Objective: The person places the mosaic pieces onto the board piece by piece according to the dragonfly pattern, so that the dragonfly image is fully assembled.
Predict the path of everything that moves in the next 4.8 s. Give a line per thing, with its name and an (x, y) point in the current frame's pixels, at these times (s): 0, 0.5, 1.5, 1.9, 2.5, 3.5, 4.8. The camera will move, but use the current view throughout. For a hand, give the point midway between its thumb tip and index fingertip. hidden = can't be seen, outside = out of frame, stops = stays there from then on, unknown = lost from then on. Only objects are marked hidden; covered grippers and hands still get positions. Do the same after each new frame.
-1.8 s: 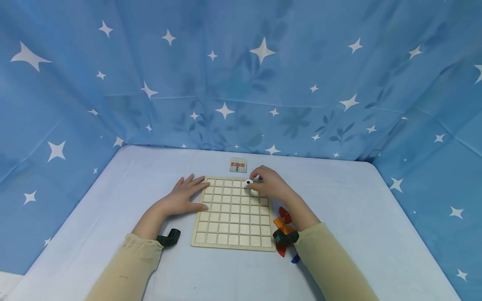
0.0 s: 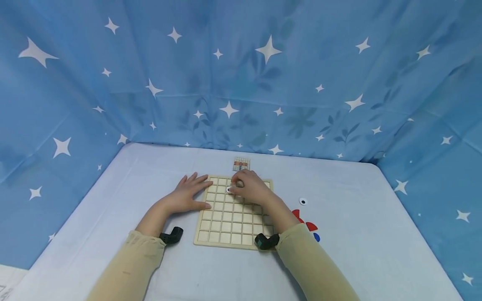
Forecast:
white eye tile: (303, 201) (303, 201) (303, 201) (305, 201) (305, 200) (297, 189) (241, 188)
right hand: (234, 187) (276, 182) (309, 202) (309, 202) (309, 202) (300, 192) (244, 190)

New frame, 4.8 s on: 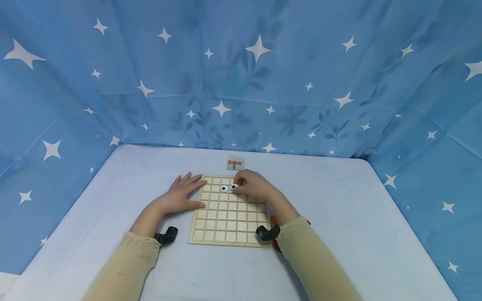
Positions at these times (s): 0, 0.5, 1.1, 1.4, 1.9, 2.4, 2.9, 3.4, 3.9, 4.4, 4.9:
red quarter-circle tile: (280, 208) (280, 208) (280, 208) (280, 208) (280, 208) (280, 208) (280, 208) (280, 208) (280, 207) (278, 206) (271, 199)
right hand: (237, 188) (235, 189) (236, 189) (235, 189) (241, 185) (280, 190) (296, 205) (288, 206) (285, 207) (283, 208) (277, 201)

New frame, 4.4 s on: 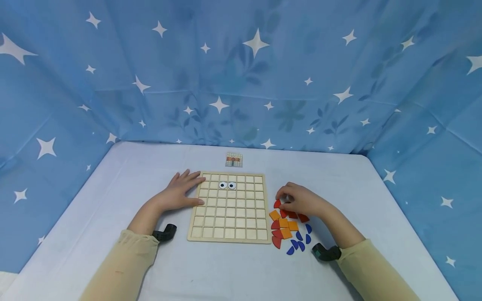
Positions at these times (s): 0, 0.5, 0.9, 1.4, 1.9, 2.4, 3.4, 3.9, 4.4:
red quarter-circle tile: (277, 203) (270, 196) (252, 188) (228, 191) (223, 193) stops
right hand: (282, 205) (275, 198) (257, 190) (233, 192) (226, 194) (226, 194) (245, 187) (282, 193) (287, 206)

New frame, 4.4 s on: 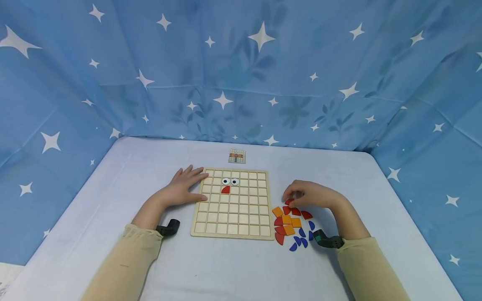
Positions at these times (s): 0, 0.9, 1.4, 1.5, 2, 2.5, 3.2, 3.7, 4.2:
red quarter-circle tile: (289, 201) (289, 197) (290, 195) (290, 195) (291, 194) (291, 192) (269, 183) (242, 186) (235, 189)
right hand: (291, 203) (287, 203) (293, 198) (294, 197) (293, 196) (293, 195) (270, 185) (243, 188) (235, 190)

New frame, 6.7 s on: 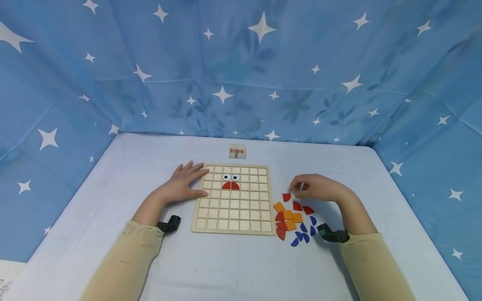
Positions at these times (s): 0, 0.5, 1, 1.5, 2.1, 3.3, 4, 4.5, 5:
red quarter-circle tile: (297, 207) (297, 207) (295, 199) (297, 195) (298, 194) (282, 189) (233, 190) (225, 192) (225, 192)
right hand: (297, 195) (300, 203) (298, 202) (302, 196) (303, 198) (284, 191) (234, 192) (227, 194) (226, 194)

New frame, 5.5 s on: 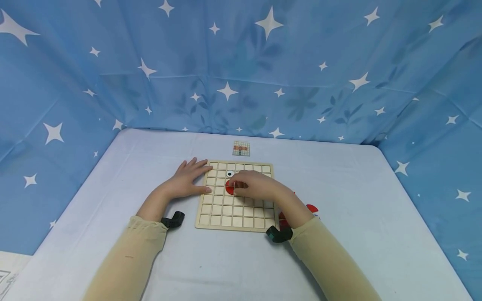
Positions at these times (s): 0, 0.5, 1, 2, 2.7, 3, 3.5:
red quarter-circle tile: (291, 195) (291, 195) (291, 195) (291, 195) (291, 192) (284, 190) (258, 186)
right hand: (235, 190) (274, 186) (294, 194) (293, 197) (293, 195) (286, 193) (260, 188)

